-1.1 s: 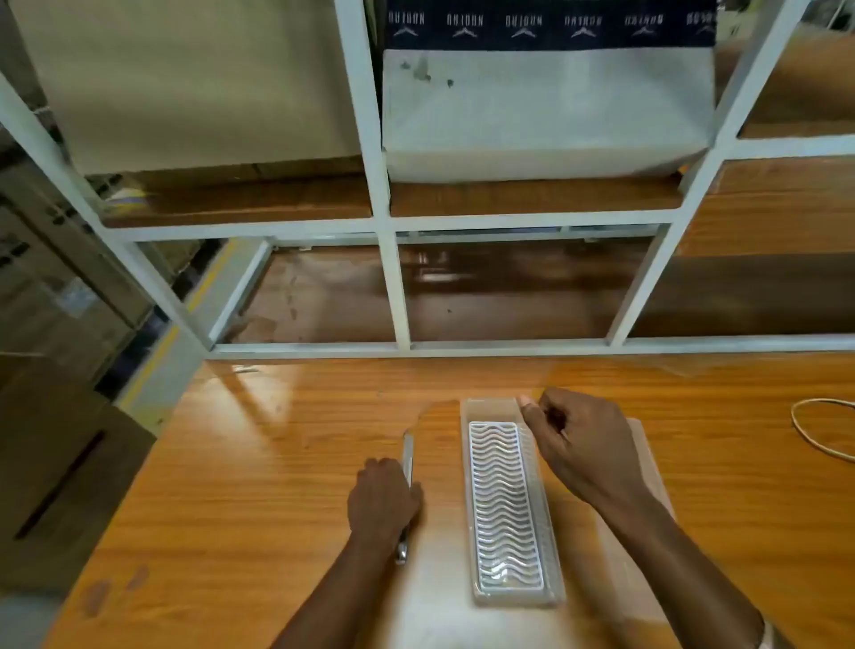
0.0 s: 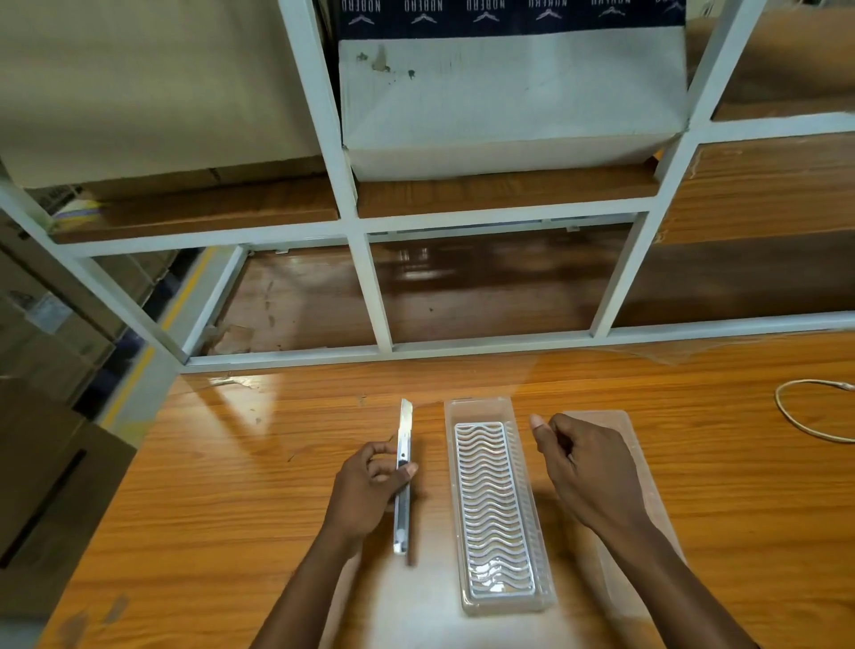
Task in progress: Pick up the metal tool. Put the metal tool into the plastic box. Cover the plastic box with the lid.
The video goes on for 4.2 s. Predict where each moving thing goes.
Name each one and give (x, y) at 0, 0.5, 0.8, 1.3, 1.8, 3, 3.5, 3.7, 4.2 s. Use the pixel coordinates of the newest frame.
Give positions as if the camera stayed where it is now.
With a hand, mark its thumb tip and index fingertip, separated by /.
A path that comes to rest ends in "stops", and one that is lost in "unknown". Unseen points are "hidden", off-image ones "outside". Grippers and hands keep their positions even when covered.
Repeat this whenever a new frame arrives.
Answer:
silver metal utility knife: (402, 482) (415, 444) (415, 431) (412, 423) (419, 429) (493, 494) (490, 489) stops
translucent plastic lid: (628, 508) (628, 508) (628, 508) (628, 508) (628, 508) (628, 508) (628, 508) (628, 508) (595, 493)
left hand: (414, 467)/(402, 452) (405, 419)/(412, 425) (407, 417)/(406, 409) (424, 438)/(409, 392) (433, 452)/(418, 398) (477, 451)/(478, 448) (472, 441)/(471, 426) (476, 452)/(470, 432) (438, 488)/(444, 487)
right hand: (536, 417)/(548, 457) (537, 411)/(544, 450) (542, 407)/(543, 443) (539, 402)/(538, 439) (543, 402)/(545, 440) (587, 422)/(588, 465) (575, 471)/(619, 455) (573, 491)/(625, 466) (548, 473)/(613, 439)

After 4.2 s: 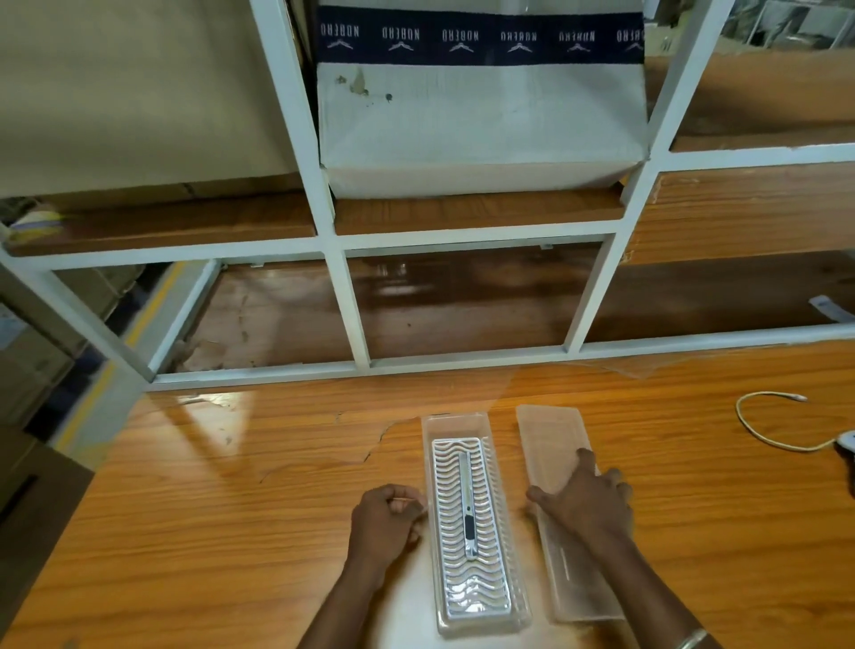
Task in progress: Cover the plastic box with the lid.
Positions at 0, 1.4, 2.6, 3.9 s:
translucent plastic lid: (570, 507) (471, 519) (474, 519) (476, 524)
left hand: (416, 506)/(422, 505) (439, 512)/(431, 496) (434, 402)/(423, 413) (435, 412)/(421, 421)
right hand: (525, 488)/(587, 452) (484, 478)/(483, 439) (499, 527)/(512, 527) (517, 608)/(519, 558)

